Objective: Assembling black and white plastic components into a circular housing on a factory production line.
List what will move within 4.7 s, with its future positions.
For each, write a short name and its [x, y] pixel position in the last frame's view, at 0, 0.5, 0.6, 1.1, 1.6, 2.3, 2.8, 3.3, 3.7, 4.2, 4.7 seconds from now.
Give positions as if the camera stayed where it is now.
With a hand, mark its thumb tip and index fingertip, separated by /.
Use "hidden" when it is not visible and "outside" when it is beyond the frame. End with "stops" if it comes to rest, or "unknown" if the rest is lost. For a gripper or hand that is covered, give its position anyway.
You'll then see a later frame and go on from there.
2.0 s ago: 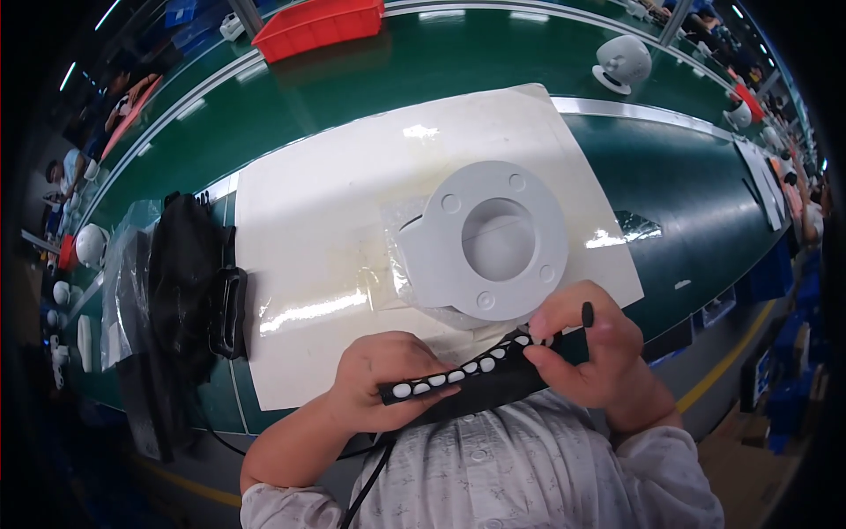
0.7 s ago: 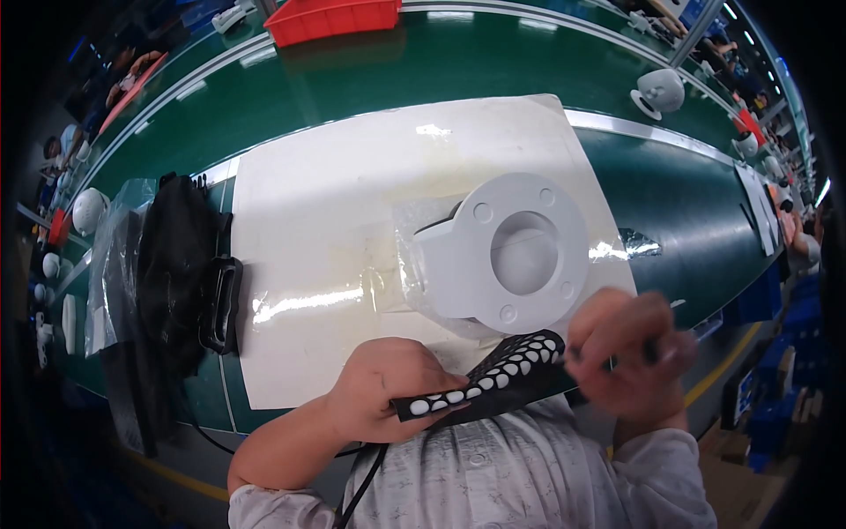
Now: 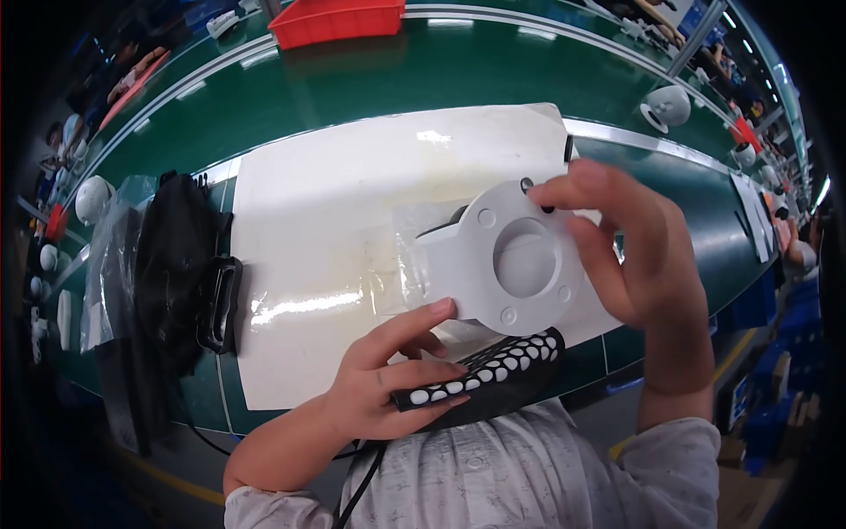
black sheet of adhesive pads: [496, 381] [485, 396] [480, 396] [469, 395] [478, 386] [453, 398] [474, 387] [485, 381] [450, 383] [444, 405] [437, 430]
white round fan with ring base: [505, 258] [505, 258] [505, 258] [505, 258] [505, 258] [505, 258] [505, 258] [505, 263] [534, 154] [479, 26] [585, 72]
left hand: [450, 391]/[455, 370] [446, 397]/[446, 377] [443, 399]/[444, 378] [435, 399]/[432, 377] [444, 389]/[442, 367] [443, 390]/[431, 377] [444, 391]/[439, 374] [451, 387]/[448, 367] [423, 387]/[421, 367] unknown
right hand: [576, 226]/[573, 146] [504, 220]/[491, 108] [491, 230]/[467, 120] [521, 273]/[507, 253] [521, 326]/[523, 323] [497, 385]/[499, 383] [570, 310]/[576, 305] [578, 294]/[571, 262] [588, 125]/[570, 125] [460, 68]/[460, 61] [496, 127]/[486, 113]

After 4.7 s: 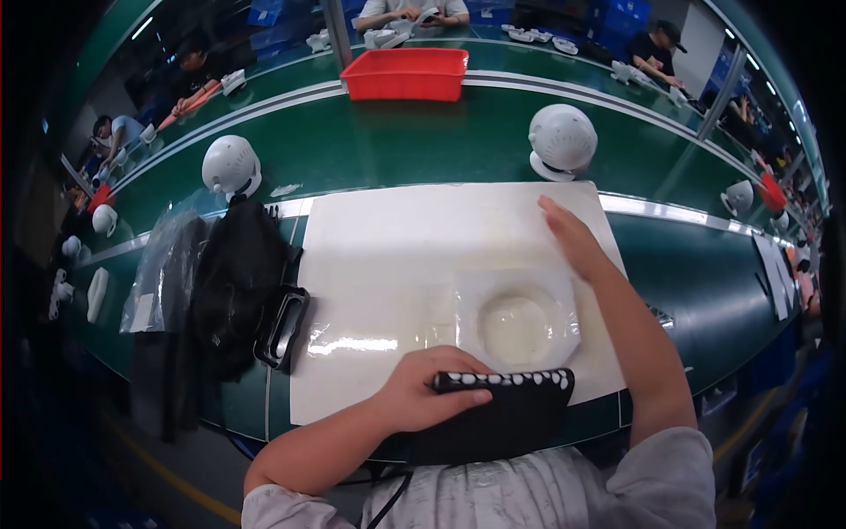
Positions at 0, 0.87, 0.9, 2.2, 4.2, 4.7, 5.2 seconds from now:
black sheet of adhesive pads: [500, 414] [518, 389] [517, 389] [526, 396] stops
left hand: [480, 398]/[485, 383] [501, 367]/[493, 341] [499, 367]/[491, 342] [505, 379]/[507, 362] stops
right hand: [550, 217]/[544, 203] [550, 362]/[553, 329] [550, 362]/[555, 330] [555, 361]/[550, 344] [551, 367]/[545, 349] stops

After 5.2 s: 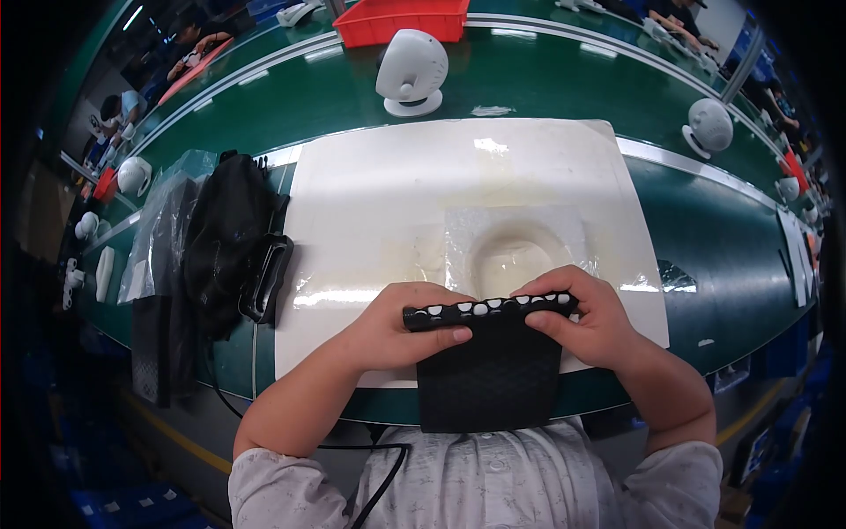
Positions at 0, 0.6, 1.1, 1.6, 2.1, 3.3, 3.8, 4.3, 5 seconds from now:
black sheet of adhesive pads: [489, 361] [493, 361] [476, 344] [429, 337] [428, 345] [481, 385] [445, 389] [501, 384] [497, 383]
white round fan with ring base: [412, 71] [412, 71] [412, 71] [444, 43] [491, 101] [534, 268] stops
left hand: [464, 340]/[472, 312] [467, 340]/[475, 312] [452, 324]/[457, 303] [405, 310]/[415, 290] [401, 325]/[424, 300] [460, 382]/[477, 368] [452, 387]/[474, 374] [462, 383]/[473, 371] [459, 385]/[477, 369]
right hand: [532, 321]/[524, 295] [537, 322]/[536, 269] [532, 343]/[522, 244] [430, 103]/[438, 86] [529, 75]/[527, 75] [526, 387]/[527, 382] [471, 418]/[465, 425] [593, 212]/[638, 125] [582, 243]/[585, 154]

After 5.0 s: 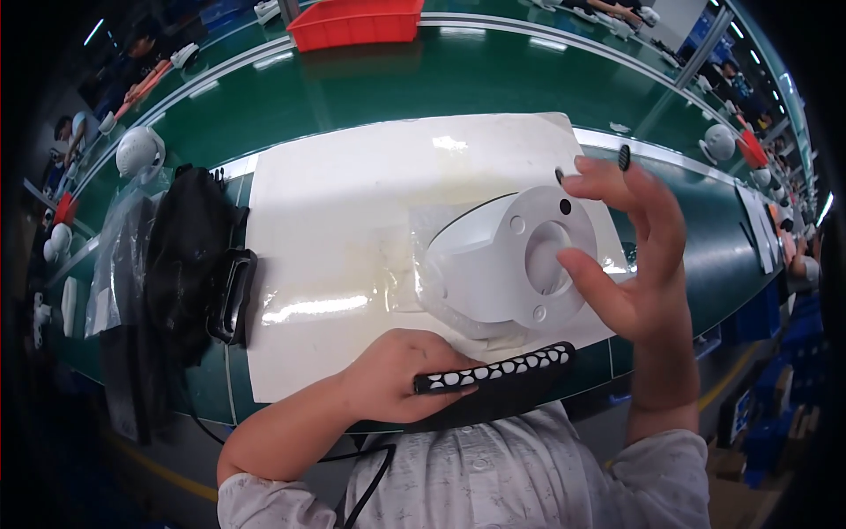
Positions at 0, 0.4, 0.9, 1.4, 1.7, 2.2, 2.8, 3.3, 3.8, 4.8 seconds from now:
black sheet of adhesive pads: [500, 385] [494, 387] [486, 391] [489, 391] [489, 382] [488, 385] [480, 381] [505, 371] [508, 370] [513, 368]
left hand: [463, 392]/[478, 374] [459, 393]/[474, 372] [455, 395]/[467, 375] [461, 389]/[472, 372] [458, 382]/[470, 365] [464, 382]/[466, 369] [467, 378]/[449, 378] [473, 371]/[458, 372] [480, 367]/[466, 369] [485, 365]/[476, 363]
right hand: [579, 248]/[597, 172] [538, 246]/[524, 158] [538, 310]/[543, 269] [540, 327]/[546, 324] [536, 343]/[548, 330] [539, 344]/[541, 329] [528, 370]/[536, 372] [593, 299]/[595, 296] [593, 302]/[596, 297] [597, 317]/[601, 299]

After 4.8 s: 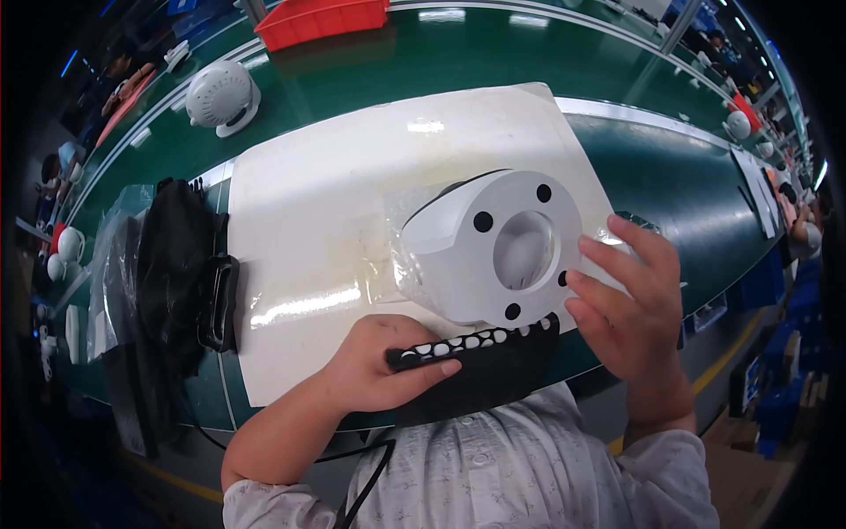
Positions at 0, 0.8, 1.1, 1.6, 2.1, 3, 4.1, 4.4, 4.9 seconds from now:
black sheet of adhesive pads: [481, 369] [428, 406] [405, 447] [446, 396] [501, 393] [493, 410] [492, 407] [498, 397] [377, 387]
white round fan with ring base: [492, 249] [541, 47] [509, 24] [701, 97] stops
white round fan with ring base: [222, 98] [222, 98] [222, 98] [222, 98] [222, 98] [222, 98] [222, 98] [222, 98] [377, 2]
left hand: [448, 367]/[437, 366] [397, 406]/[383, 398] [367, 436]/[347, 428] [398, 379]/[386, 367] [451, 371]/[442, 357] [452, 393]/[438, 376] [449, 397]/[440, 373] [455, 382]/[445, 362] [334, 369]/[341, 348]
right hand: [579, 303]/[580, 282] [507, 77]/[507, 65] [479, 58]/[478, 54] [495, 139]/[480, 120] [537, 142]/[521, 125] [526, 147]/[510, 129] unknown

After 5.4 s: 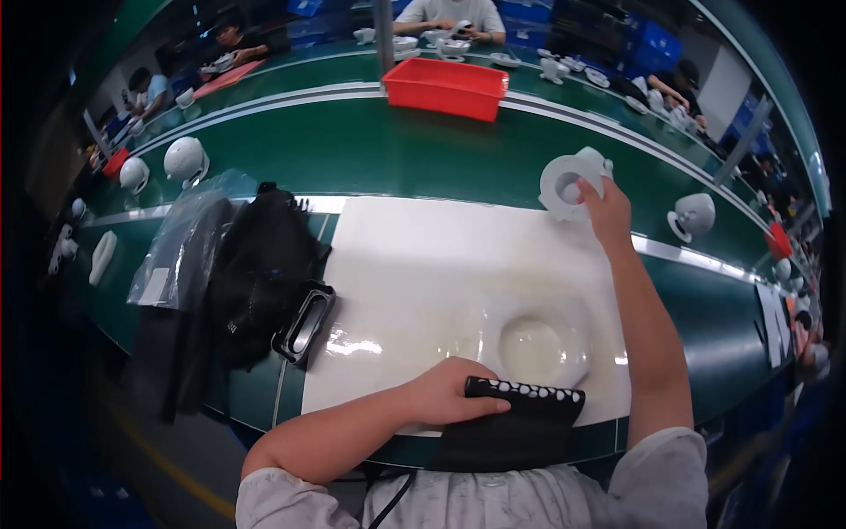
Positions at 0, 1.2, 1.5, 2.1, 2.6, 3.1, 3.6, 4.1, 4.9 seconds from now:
black sheet of adhesive pads: [513, 423] [566, 444] [565, 442] [541, 441] [556, 435] [553, 427] [555, 431] [545, 431] [546, 436]
white round fan with ring base: [575, 184] [572, 345] stops
left hand: [501, 410]/[491, 401] [548, 438]/[549, 428] [546, 436]/[544, 429] [537, 438]/[535, 430] [529, 431]/[552, 377] [524, 424]/[554, 371] [525, 424]/[556, 375] [518, 427]/[545, 377] [517, 427]/[549, 380]
right hand: [583, 182]/[583, 190] [601, 427]/[610, 416] [601, 422]/[615, 418] [552, 448]/[571, 445] [635, 328]/[667, 278] [625, 345]/[643, 318] [611, 334]/[626, 275] [605, 352]/[605, 317] [597, 411]/[599, 394]

